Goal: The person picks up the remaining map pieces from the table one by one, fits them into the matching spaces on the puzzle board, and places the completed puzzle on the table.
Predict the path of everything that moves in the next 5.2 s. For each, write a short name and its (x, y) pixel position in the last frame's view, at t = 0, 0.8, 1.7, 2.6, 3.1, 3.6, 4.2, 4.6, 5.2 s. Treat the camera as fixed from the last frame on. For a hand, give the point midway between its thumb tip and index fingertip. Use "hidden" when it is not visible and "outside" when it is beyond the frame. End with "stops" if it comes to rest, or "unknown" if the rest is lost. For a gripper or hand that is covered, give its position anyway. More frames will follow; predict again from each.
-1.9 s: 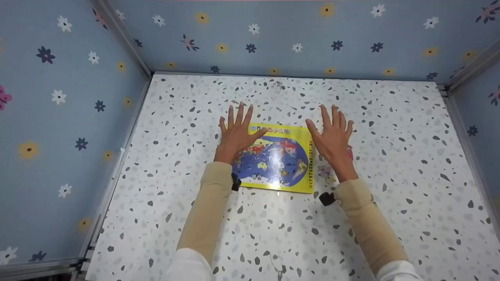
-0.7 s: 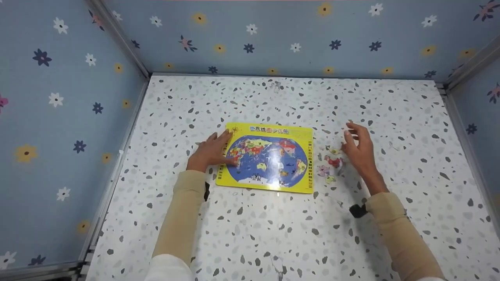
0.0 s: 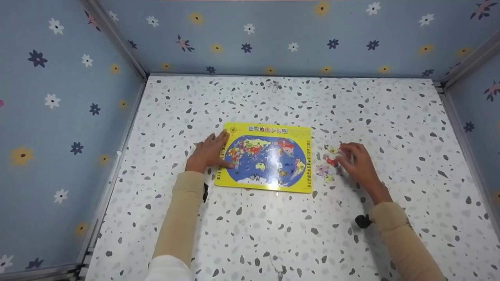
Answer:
red map puzzle piece: (331, 162) (332, 161) (332, 162) (325, 155) (317, 151) (307, 150) (294, 150) (286, 147) (280, 145)
right hand: (332, 149) (329, 160) (328, 159) (322, 153) (314, 150) (304, 148) (294, 145) (288, 143) (278, 142)

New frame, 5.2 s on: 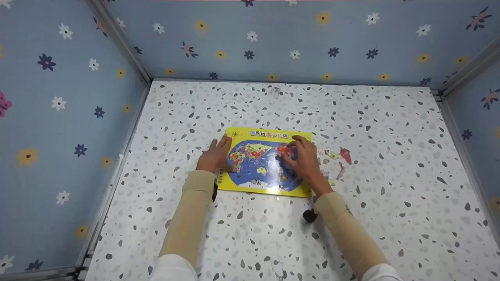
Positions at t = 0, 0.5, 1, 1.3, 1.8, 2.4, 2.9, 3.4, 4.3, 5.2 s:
red map puzzle piece: (281, 150) (275, 150) (269, 153) (264, 154) (260, 154) (257, 154) stops
right hand: (280, 147) (274, 147) (267, 149) (264, 150) (259, 150) (255, 150) (255, 149) (252, 152) (247, 152) (247, 153)

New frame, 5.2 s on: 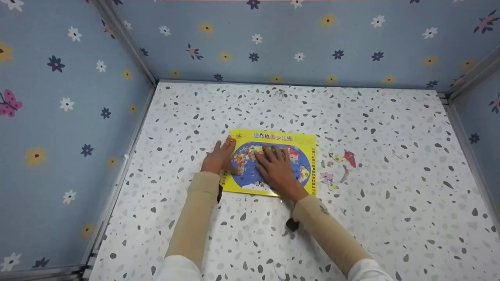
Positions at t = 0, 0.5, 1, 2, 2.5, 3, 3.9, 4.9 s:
right hand: (251, 154) (257, 156) (256, 158) (256, 157) (257, 156) (267, 155) (291, 151) (317, 151)

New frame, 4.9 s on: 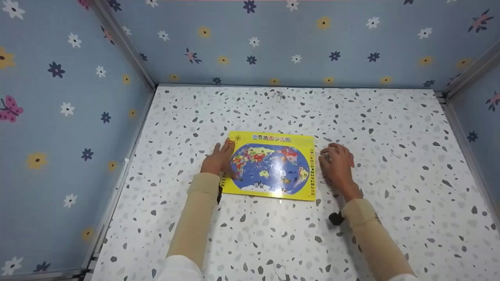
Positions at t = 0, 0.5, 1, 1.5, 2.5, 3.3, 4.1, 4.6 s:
small pale map puzzle piece: hidden (324, 156) (324, 156) (321, 155) (299, 150) (280, 151) (267, 154) (263, 154)
right hand: (315, 151) (319, 152) (319, 152) (317, 151) (294, 146) (275, 146) (261, 149) (256, 150)

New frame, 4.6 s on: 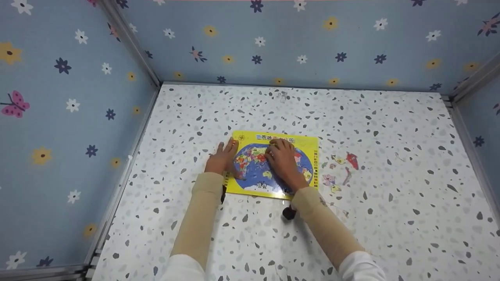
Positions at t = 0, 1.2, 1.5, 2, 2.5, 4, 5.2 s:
right hand: (260, 150) (259, 154) (258, 154) (257, 155) (257, 155) (286, 151) (307, 153)

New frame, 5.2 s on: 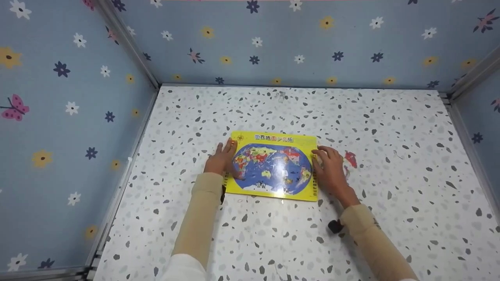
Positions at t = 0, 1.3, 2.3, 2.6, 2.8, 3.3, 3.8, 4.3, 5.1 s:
right hand: (306, 152) (320, 156) (320, 173) (321, 178) (320, 179) (320, 180) (319, 180) (319, 179) (316, 165)

